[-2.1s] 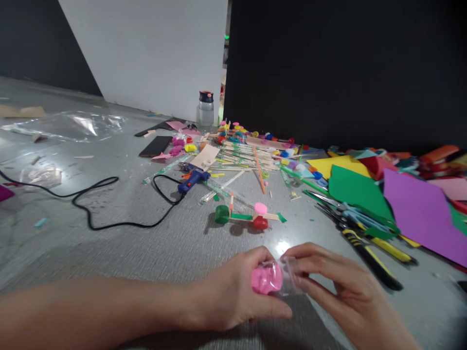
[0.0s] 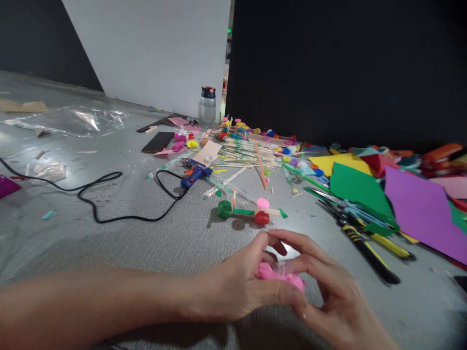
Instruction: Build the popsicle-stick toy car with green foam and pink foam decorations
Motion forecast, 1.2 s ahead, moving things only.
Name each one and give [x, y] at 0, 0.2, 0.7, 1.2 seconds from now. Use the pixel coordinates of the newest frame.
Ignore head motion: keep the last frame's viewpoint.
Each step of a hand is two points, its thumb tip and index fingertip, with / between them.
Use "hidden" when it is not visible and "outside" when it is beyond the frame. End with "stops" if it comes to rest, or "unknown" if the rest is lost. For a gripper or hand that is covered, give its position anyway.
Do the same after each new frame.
clear plastic bag of pink clay: [279, 273] [284, 265] stops
left hand: [313, 301]/[291, 254] [296, 254]/[292, 255] [283, 247]/[282, 259] [279, 244]/[271, 260]
right hand: [285, 287]/[278, 283] [286, 273]/[282, 272] [279, 274]/[276, 272] [289, 271]/[299, 281]

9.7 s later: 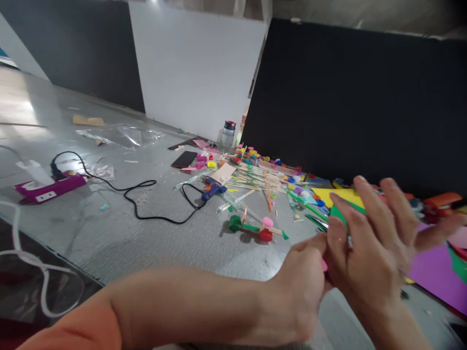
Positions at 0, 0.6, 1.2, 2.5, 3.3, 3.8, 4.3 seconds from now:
small piece of pink clay: [324, 265] hidden hidden hidden [248, 247] [271, 247] [310, 247]
left hand: [332, 236]/[359, 238] [309, 286]/[314, 293] [257, 253]/[258, 231] [257, 253]/[258, 235] [266, 246]/[275, 246] unknown

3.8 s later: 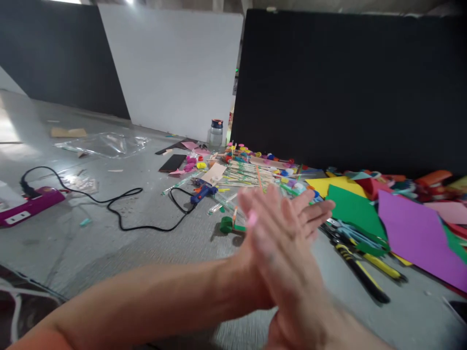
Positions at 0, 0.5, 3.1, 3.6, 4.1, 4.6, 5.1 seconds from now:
small piece of pink clay: [260, 248] [296, 246] hidden [332, 253] [351, 252] [331, 212] [331, 208]

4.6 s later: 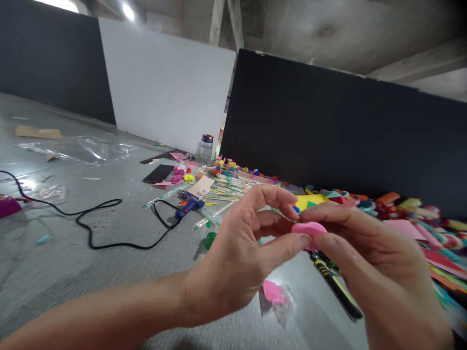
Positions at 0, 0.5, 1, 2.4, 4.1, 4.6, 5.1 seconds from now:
small piece of pink clay: [309, 232] [310, 228] [307, 235] [302, 220] hidden [239, 272] [254, 279]
left hand: [323, 236]/[300, 214] [320, 229]/[308, 233] [313, 229]/[298, 236] [307, 207]/[300, 214] [247, 193]/[286, 184] unknown
right hand: [309, 229]/[304, 218] [309, 236]/[311, 210] [313, 243]/[316, 218] [303, 252]/[304, 195] [240, 237]/[240, 170] unknown

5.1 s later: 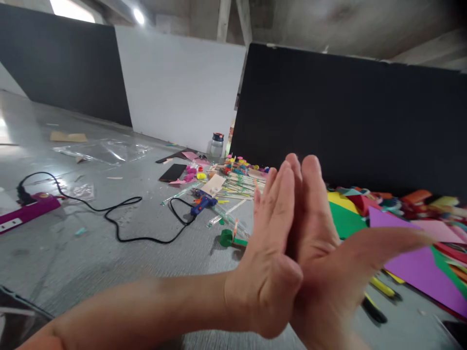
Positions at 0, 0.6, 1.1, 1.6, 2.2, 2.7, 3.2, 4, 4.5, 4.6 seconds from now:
small piece of pink clay: [281, 274] [301, 284] [286, 293] [321, 270] [340, 249] [326, 233] [336, 246] [322, 242] stops
left hand: [296, 259]/[285, 167] [241, 192]/[272, 160] [255, 193]/[262, 167] unknown
right hand: [386, 229]/[312, 160] outside/[311, 151] [442, 232]/[282, 162] outside/[324, 142] outside/[379, 127] unknown

